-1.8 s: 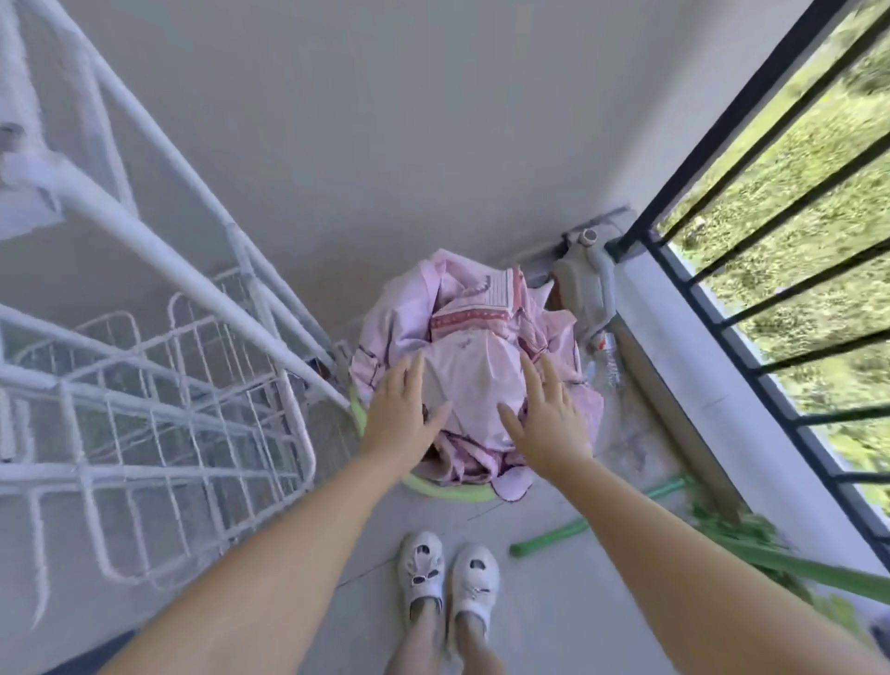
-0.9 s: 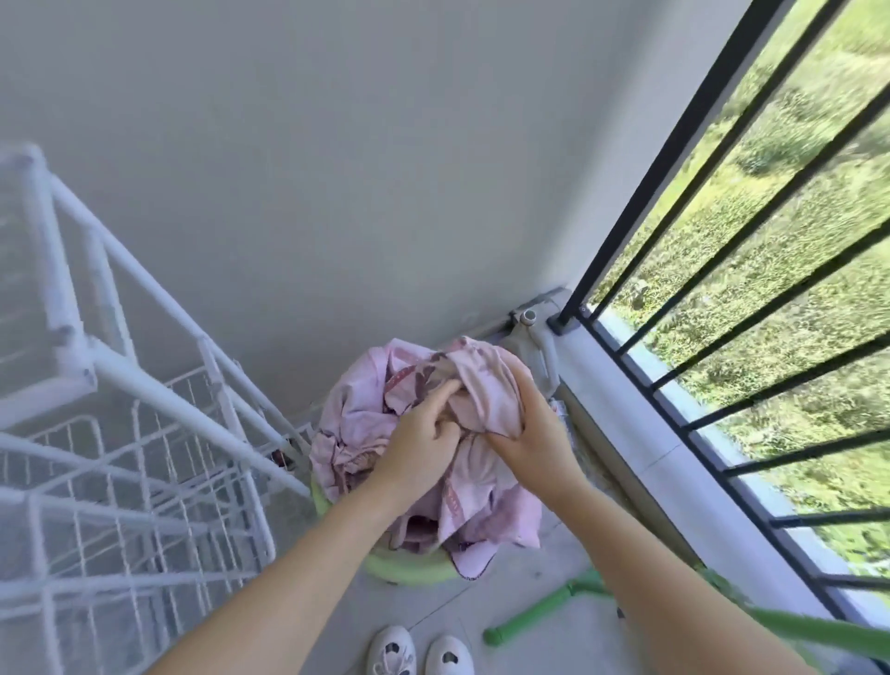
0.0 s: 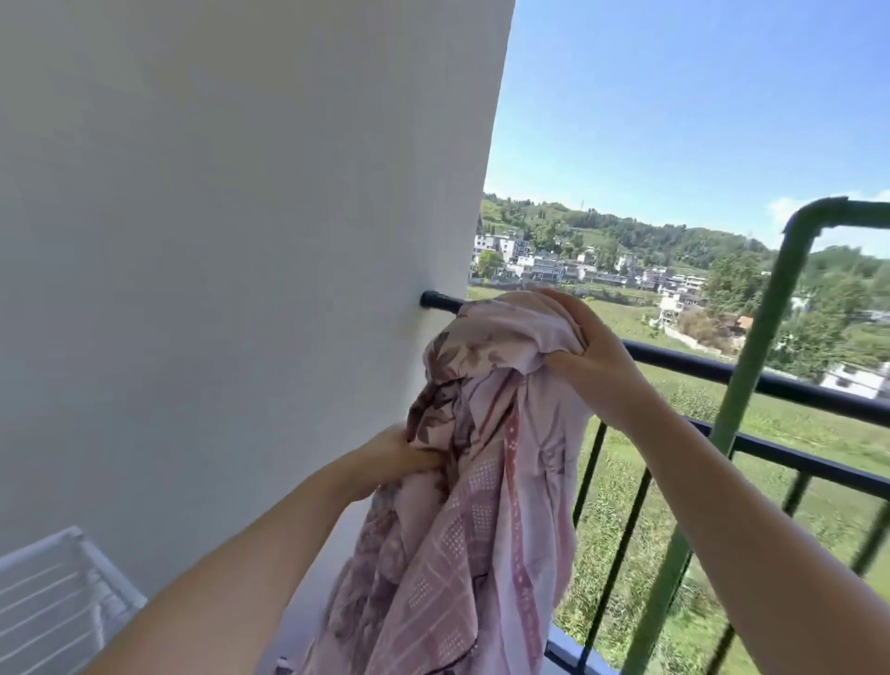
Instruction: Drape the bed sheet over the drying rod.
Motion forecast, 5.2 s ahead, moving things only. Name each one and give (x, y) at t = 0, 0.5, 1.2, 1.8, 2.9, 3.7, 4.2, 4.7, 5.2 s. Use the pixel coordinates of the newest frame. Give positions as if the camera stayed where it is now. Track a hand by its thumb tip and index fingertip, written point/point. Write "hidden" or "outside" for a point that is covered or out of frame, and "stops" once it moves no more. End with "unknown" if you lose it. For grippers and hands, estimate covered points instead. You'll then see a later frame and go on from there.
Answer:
pink floral bed sheet: (466, 501) (510, 476) (616, 512) (566, 482) (854, 274) (884, 396) outside outside outside
left hand: (443, 464)/(452, 453) (498, 289)/(500, 282) (646, 579)/(560, 427) (520, 310)/(517, 312) (882, 67)/outside outside outside outside outside
right hand: (544, 356)/(531, 291) (636, 425)/(646, 329) (662, 295)/(667, 318) (683, 389)/(683, 380) outside outside outside outside outside

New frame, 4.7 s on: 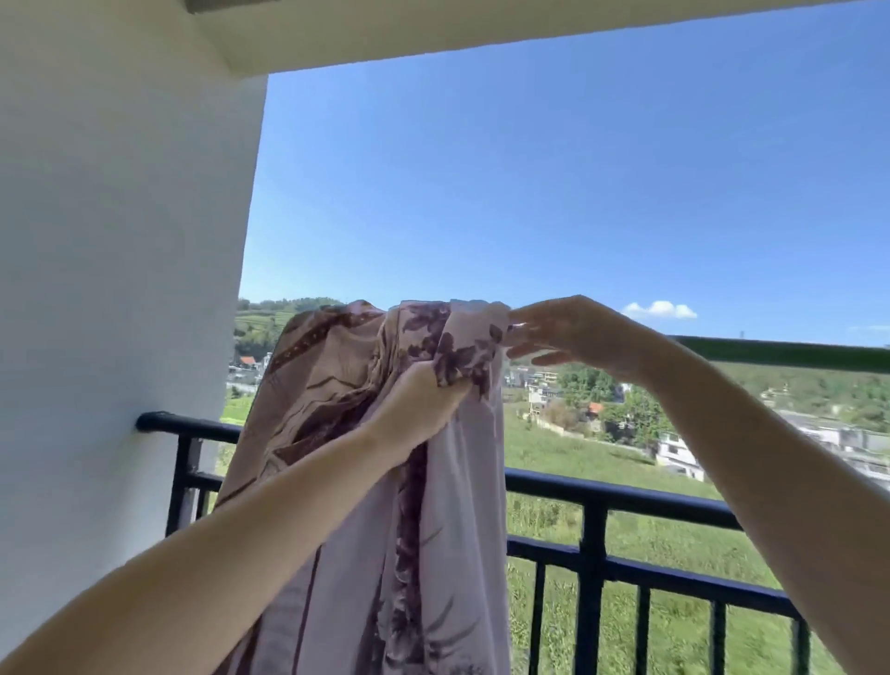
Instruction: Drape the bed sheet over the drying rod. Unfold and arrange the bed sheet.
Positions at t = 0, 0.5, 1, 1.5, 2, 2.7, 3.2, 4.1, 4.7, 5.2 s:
pink floral bed sheet: (389, 494) (349, 470) (355, 466) (389, 457) (366, 472) (478, 389) (635, 484) (789, 496) (672, 550) (849, 506)
left hand: (468, 381)/(460, 406) (338, 269)/(338, 287) (342, 352)/(335, 280) (410, 393)/(375, 348) (291, 368)/(301, 368) (478, 114)/(455, 127) (645, 489)/(626, 496) (834, 362)/(826, 375) (645, 442)/(650, 446) (881, 291)/(888, 322)
right hand: (521, 339)/(503, 331) (450, 376)/(443, 379) (482, 356)/(478, 363) (431, 329)/(444, 346) (420, 379)/(404, 348) (567, 276)/(551, 265) (633, 394)/(656, 402) (750, 310)/(752, 328) (659, 361)/(661, 366) (830, 344)/(798, 349)

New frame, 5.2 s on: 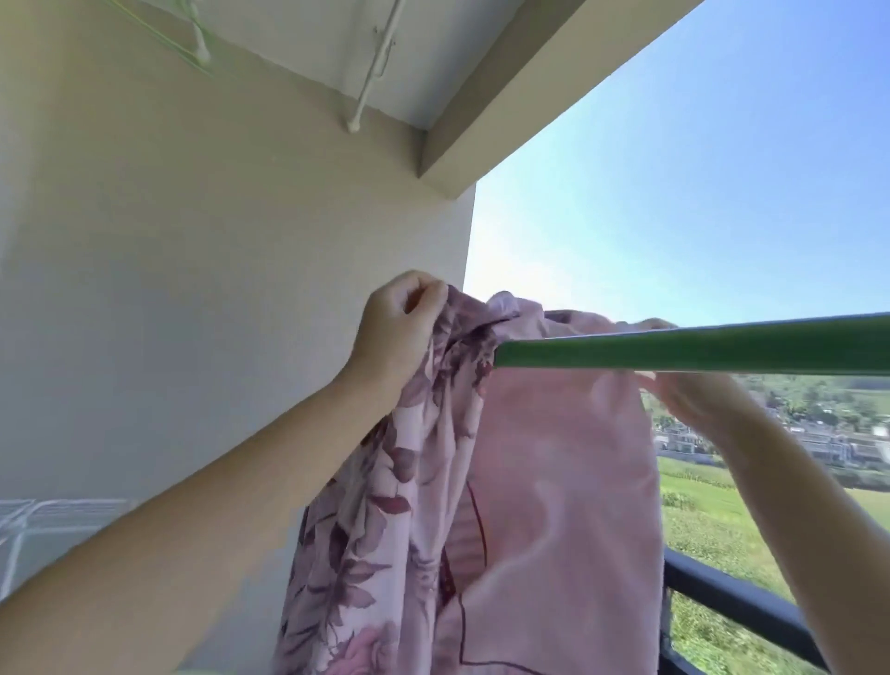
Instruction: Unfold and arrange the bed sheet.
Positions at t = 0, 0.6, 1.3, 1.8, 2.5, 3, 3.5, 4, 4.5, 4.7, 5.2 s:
pink floral bed sheet: (480, 501) (353, 522) (417, 489) (358, 455) (333, 443) (320, 449) (321, 453) (319, 449) (343, 447) (347, 451) (703, 560)
left hand: (443, 286)/(455, 312) (289, 445)/(300, 443) (312, 447)/(314, 466) (332, 406)/(341, 417) (324, 394)/(325, 399) (347, 368)/(359, 370) (325, 366)/(334, 372) (329, 398)/(328, 405) (367, 342)/(384, 336) (468, 340)/(504, 323) unknown
right hand: (614, 339)/(606, 349) (331, 339)/(322, 360) (346, 382)/(364, 361) (365, 346)/(366, 343) (449, 303)/(440, 308) (355, 328)/(353, 338) (402, 359)/(403, 334) (353, 329)/(372, 335) (469, 284)/(455, 288) (612, 252)/(593, 260) unknown

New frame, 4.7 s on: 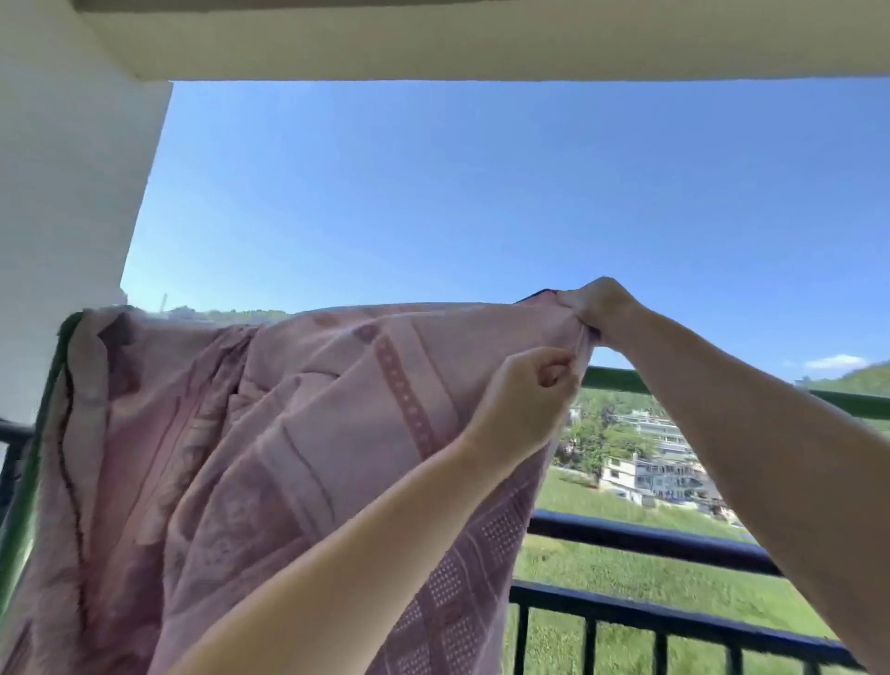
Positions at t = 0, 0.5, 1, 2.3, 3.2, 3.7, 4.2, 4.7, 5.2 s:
pink floral bed sheet: (306, 480) (662, 488) outside outside outside outside stops
left hand: (577, 375)/(582, 361) outside outside outside outside outside unknown
right hand: (557, 302)/(565, 310) (844, 341)/(847, 349) outside outside outside outside outside outside (574, 485)/(522, 445)

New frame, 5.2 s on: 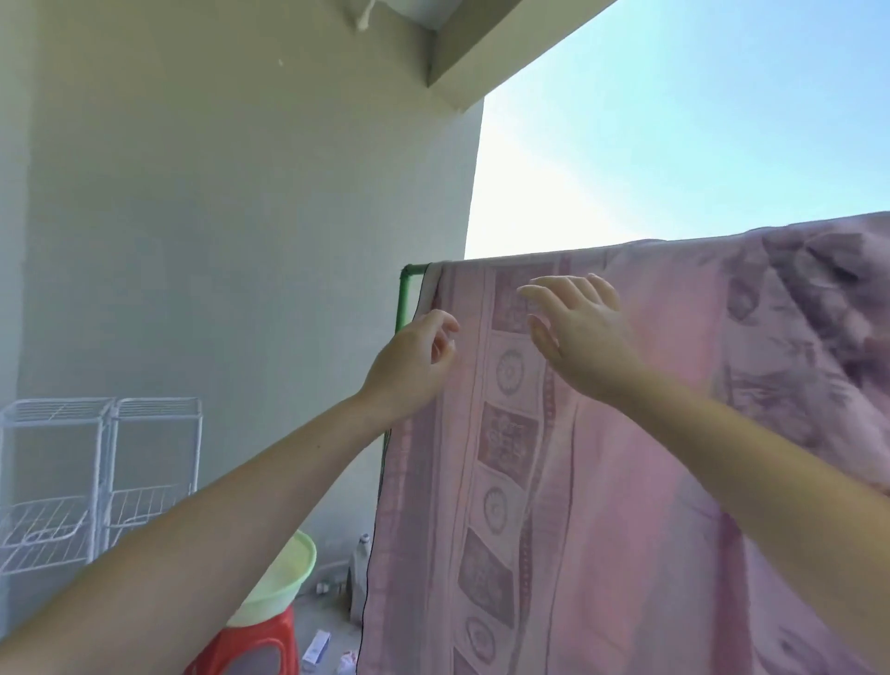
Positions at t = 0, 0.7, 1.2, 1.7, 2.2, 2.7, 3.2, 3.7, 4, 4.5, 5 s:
pink floral bed sheet: (633, 466) (496, 358) (463, 345) (460, 365) outside outside (571, 405) (622, 397) (656, 414) (624, 417) (472, 364)
left hand: (450, 337)/(458, 327) (426, 274)/(428, 284) (405, 240)/(403, 247) (399, 271)/(407, 269) (382, 261)/(383, 258) (491, 268)/(508, 253) (549, 276)/(529, 273) (544, 267)/(527, 268) (553, 259)/(557, 257) (615, 275)/(610, 258) (439, 282)/(444, 264)
right hand: (533, 318)/(528, 300) (448, 265)/(448, 260) (422, 254)/(436, 257) (429, 262)/(444, 267) (433, 284)/(440, 260) (507, 296)/(526, 266) (715, 289)/(722, 232) outside outside (833, 263)/outside (482, 270)/(512, 261)

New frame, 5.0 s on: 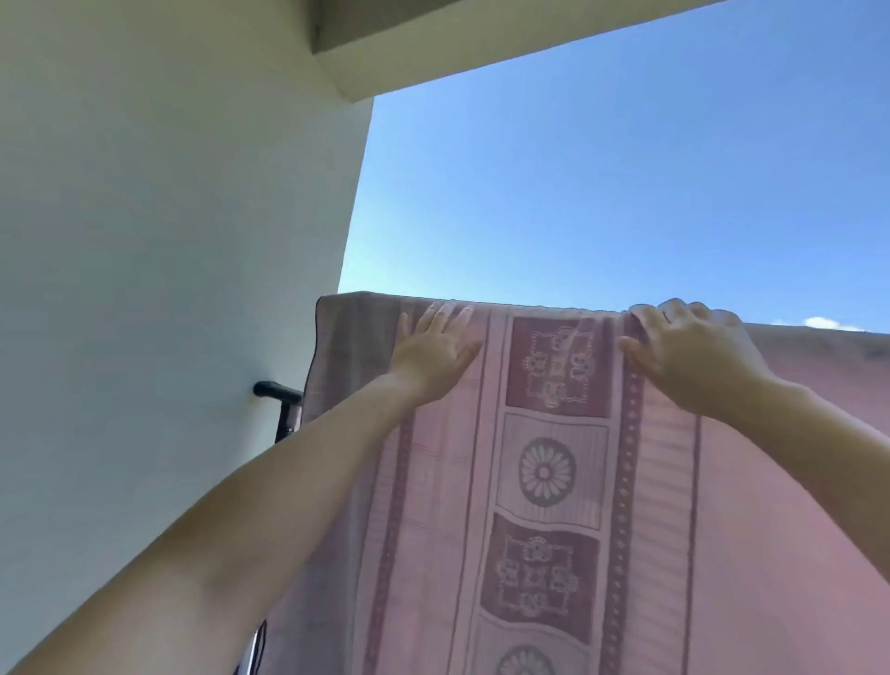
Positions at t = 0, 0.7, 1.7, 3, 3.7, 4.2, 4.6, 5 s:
pink floral bed sheet: (584, 494) (430, 426) (712, 559) hidden hidden hidden hidden hidden
left hand: (477, 335)/(468, 304) (304, 281)/(309, 295) (573, 323)/(564, 315) unknown
right hand: (623, 334)/(638, 322) (406, 289)/(412, 282) (843, 370)/(843, 326) unknown

